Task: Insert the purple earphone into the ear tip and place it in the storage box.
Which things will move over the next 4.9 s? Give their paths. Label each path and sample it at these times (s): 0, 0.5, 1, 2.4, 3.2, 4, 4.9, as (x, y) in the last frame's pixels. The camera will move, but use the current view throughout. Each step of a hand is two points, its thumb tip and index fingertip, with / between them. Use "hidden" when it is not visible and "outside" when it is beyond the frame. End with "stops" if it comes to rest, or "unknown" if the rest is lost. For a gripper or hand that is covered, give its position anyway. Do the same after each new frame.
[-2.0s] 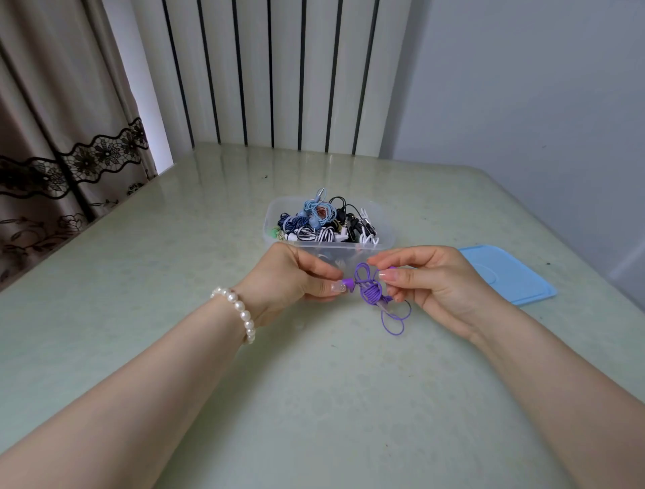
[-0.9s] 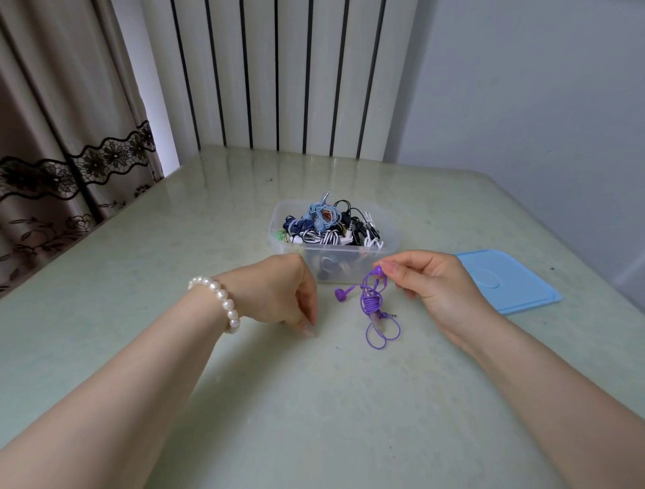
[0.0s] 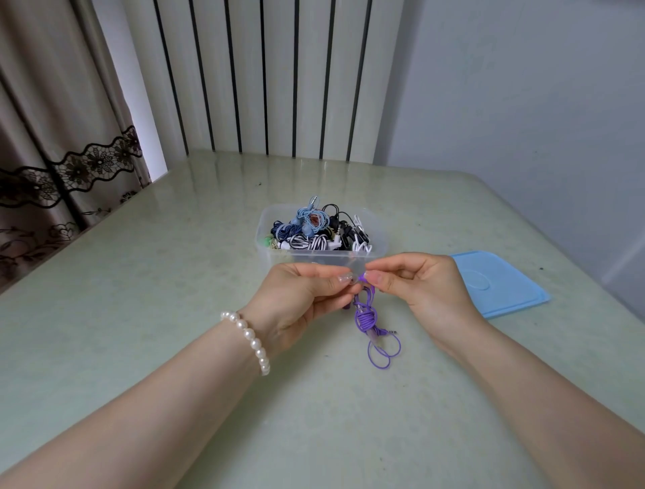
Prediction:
left hand: (349, 284)/(355, 277) (349, 289)/(353, 277) (347, 286)/(349, 276) (354, 288)/(354, 279) (356, 293)/(356, 285) (359, 282)/(361, 273) (359, 281)/(361, 266)
right hand: (363, 277)/(364, 267) (365, 271)/(361, 264) (366, 276)/(357, 260) (364, 279)/(360, 277) (365, 282)/(360, 281) (374, 268)/(360, 270) (366, 273)/(359, 269)

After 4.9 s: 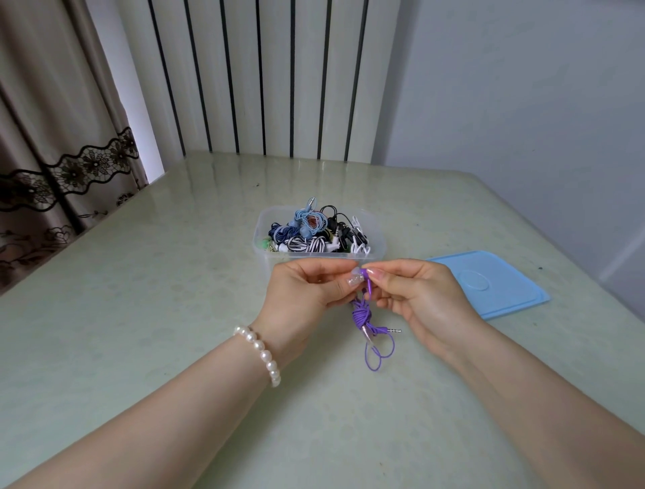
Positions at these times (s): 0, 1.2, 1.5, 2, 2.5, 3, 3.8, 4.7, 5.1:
purple earphone bundle: (362, 314) (378, 310) (379, 308) (377, 321) (375, 321) (374, 321) (373, 325) (355, 153) (303, 172)
small translucent ear tip: (358, 272) (368, 266) (368, 264) (366, 275) (362, 275) (364, 272) hidden hidden hidden
left hand: (358, 284)/(359, 268) (362, 281)/(379, 270) (364, 280)/(381, 269) (359, 279)/(369, 278) (361, 283)/(365, 283) (359, 283)/(369, 279) (359, 294)/(359, 293) (301, 165)/(310, 174) (313, 209)/(305, 175)
right hand: (364, 275)/(358, 272) (380, 264)/(369, 261) (384, 265)/(371, 259) (375, 276)/(367, 270) (366, 277)/(362, 271) (369, 276)/(357, 271) (363, 285)/(353, 282) (358, 142)/(358, 136) (317, 168)/(318, 165)

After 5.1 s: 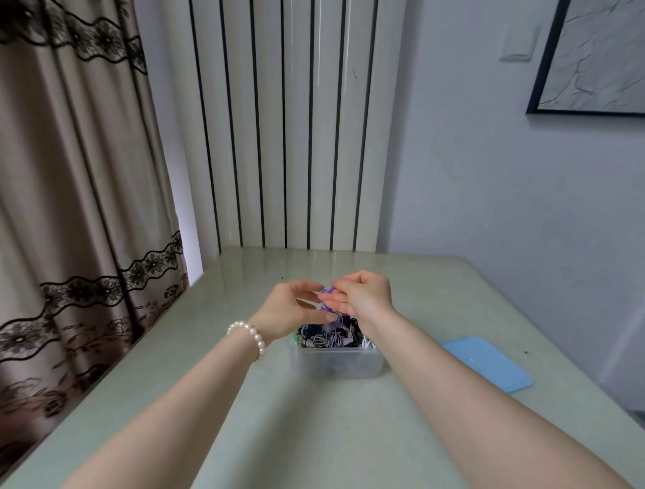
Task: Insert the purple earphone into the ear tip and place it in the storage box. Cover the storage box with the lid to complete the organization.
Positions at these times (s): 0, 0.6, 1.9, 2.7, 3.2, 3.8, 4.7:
purple earphone bundle: (330, 307) (336, 339) (322, 347) stops
blue plastic lid: (484, 364) (484, 364) (484, 364) (465, 349) (377, 273) (343, 327) (336, 319)
left hand: (334, 319)/(326, 291) (326, 343)/(331, 334) (343, 309)/(347, 304) (359, 308)/(355, 286) (337, 266)/(338, 274) (296, 305)/(300, 308) (291, 321)/(292, 321)
right hand: (335, 286)/(336, 284) (347, 341)/(348, 340) (414, 335)/(422, 338) (442, 336)/(444, 327) (422, 242)/(411, 243) (392, 316)/(396, 328) (384, 306)/(391, 325)

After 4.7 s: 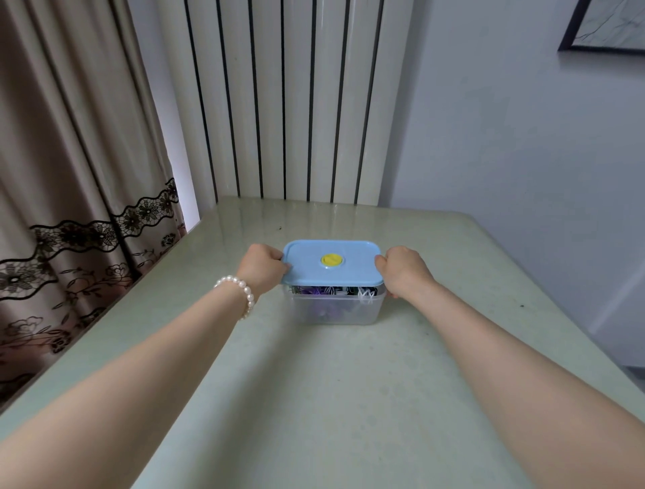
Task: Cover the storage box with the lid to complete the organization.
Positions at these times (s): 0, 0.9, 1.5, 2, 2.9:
blue plastic lid: (332, 263) (334, 276) (335, 276) stops
left hand: (286, 268)/(288, 267) (275, 273)/(277, 279) (291, 274)/(307, 245) (327, 286)/(314, 260) (333, 299)/(324, 273)
right hand: (382, 255)/(389, 273) (378, 274)/(377, 285) (380, 274)/(365, 251) (360, 290)/(359, 268) (370, 299)/(365, 279)

